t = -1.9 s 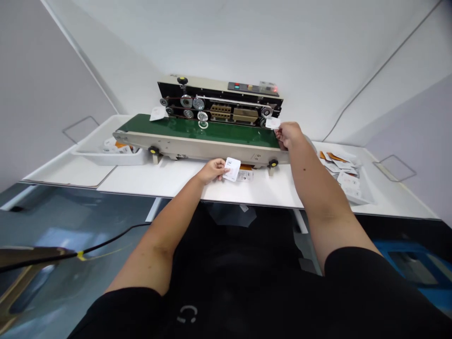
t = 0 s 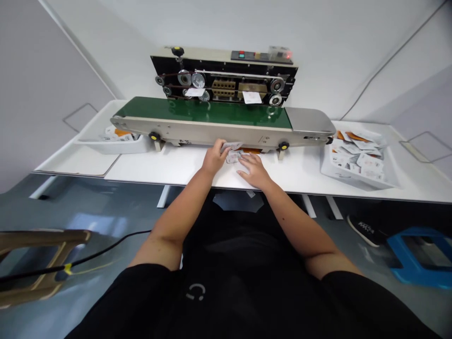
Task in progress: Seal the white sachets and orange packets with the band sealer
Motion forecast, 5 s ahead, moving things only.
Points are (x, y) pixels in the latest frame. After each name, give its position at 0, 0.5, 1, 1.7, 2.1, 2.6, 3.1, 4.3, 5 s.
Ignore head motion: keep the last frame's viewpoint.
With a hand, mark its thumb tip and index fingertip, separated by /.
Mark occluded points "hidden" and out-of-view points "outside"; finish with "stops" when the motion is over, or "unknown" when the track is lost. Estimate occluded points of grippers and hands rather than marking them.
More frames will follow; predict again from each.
white sachet: (232, 148) (253, 152) (298, 91) (248, 91) (248, 91) (248, 91) (248, 91) (248, 91) hidden
white sachet: hidden hidden hidden (235, 156) (236, 153) (241, 152) (285, 101) (156, 91) (156, 91)
white sachet: hidden hidden hidden hidden hidden hidden (253, 163) (242, 152) (289, 99)
left hand: (228, 150)/(228, 146) (241, 165)/(241, 163) (238, 163)/(236, 154) (236, 162)/(237, 150) (231, 151)/(230, 154) (239, 157)/(238, 153) (243, 171)/(248, 158) (240, 159)/(235, 159) (243, 167)/(245, 152)
right hand: (237, 172)/(237, 161) (255, 158)/(252, 161) (306, 104)/(307, 108) (253, 145)/(251, 143) (247, 163)/(244, 158) (248, 160)/(246, 165) (287, 103)/(294, 103) (250, 166)/(250, 154) (293, 93)/(296, 98)

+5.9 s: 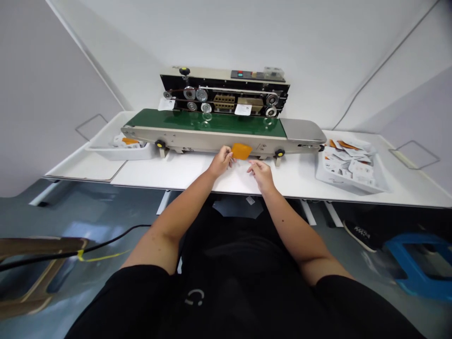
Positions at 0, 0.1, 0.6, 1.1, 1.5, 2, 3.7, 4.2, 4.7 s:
orange packet: (242, 151) (240, 149) (253, 154) (284, 110) (172, 105) stops
orange packet: hidden hidden hidden (235, 156) (238, 159) (241, 156) hidden (258, 101) (258, 101)
left hand: (233, 152)/(230, 154) (233, 152)/(230, 153) (241, 167)/(241, 166) (238, 165)/(236, 156) (238, 164)/(236, 162) (231, 151)/(231, 156) (241, 166)/(238, 168) stops
right hand: (251, 162)/(249, 162) (250, 163)/(248, 160) (255, 155)/(256, 152) (289, 103)/(287, 110) (276, 121)/(275, 117) (248, 164)/(247, 161) unknown

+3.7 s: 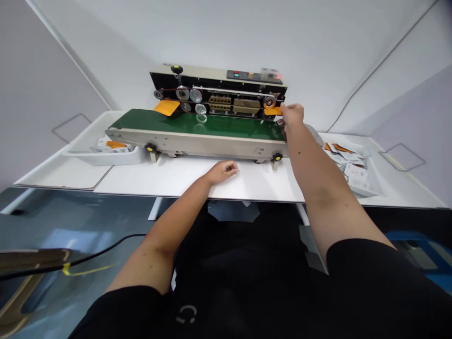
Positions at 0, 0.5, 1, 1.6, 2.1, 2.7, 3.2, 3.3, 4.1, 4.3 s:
bunch of white and orange packets: hidden hidden hidden (335, 149) (379, 124) (255, 167) (240, 171) (238, 173) stops
left hand: (238, 171)/(235, 172) (238, 170)/(236, 172) (239, 171)/(235, 172) (239, 170)/(235, 172) (238, 171)/(235, 173) (232, 159)/(233, 161) (239, 179)/(240, 162) (236, 177)/(240, 165) (235, 165)/(235, 165) (235, 167)/(232, 168)

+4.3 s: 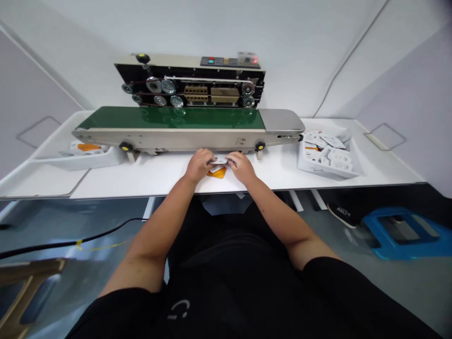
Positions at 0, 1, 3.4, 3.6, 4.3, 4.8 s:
white sachet: hidden (260, 119) (170, 100) stops
orange packet: hidden hidden (214, 152) (217, 153) (268, 101) (244, 102)
left hand: (218, 161)/(215, 162) (216, 158)/(218, 157) (215, 155)/(215, 154) (212, 154)/(212, 152) (216, 159)/(220, 151) (221, 168)/(223, 159)
right hand: (231, 161)/(224, 160) (271, 119)/(269, 117) unknown

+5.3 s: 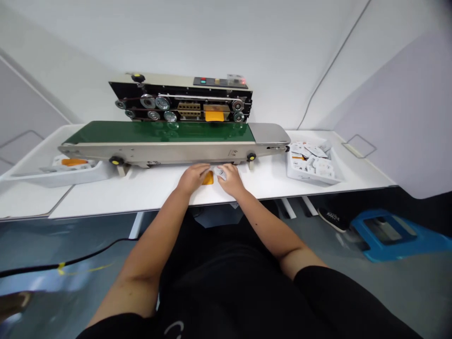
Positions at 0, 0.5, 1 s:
white sachet: (218, 171) (221, 164) (256, 121)
left hand: (209, 171)/(212, 168) (213, 174)/(216, 171) (214, 186)/(216, 172)
right hand: (219, 177)/(216, 169) (218, 172)/(216, 169) (257, 125)/(256, 126)

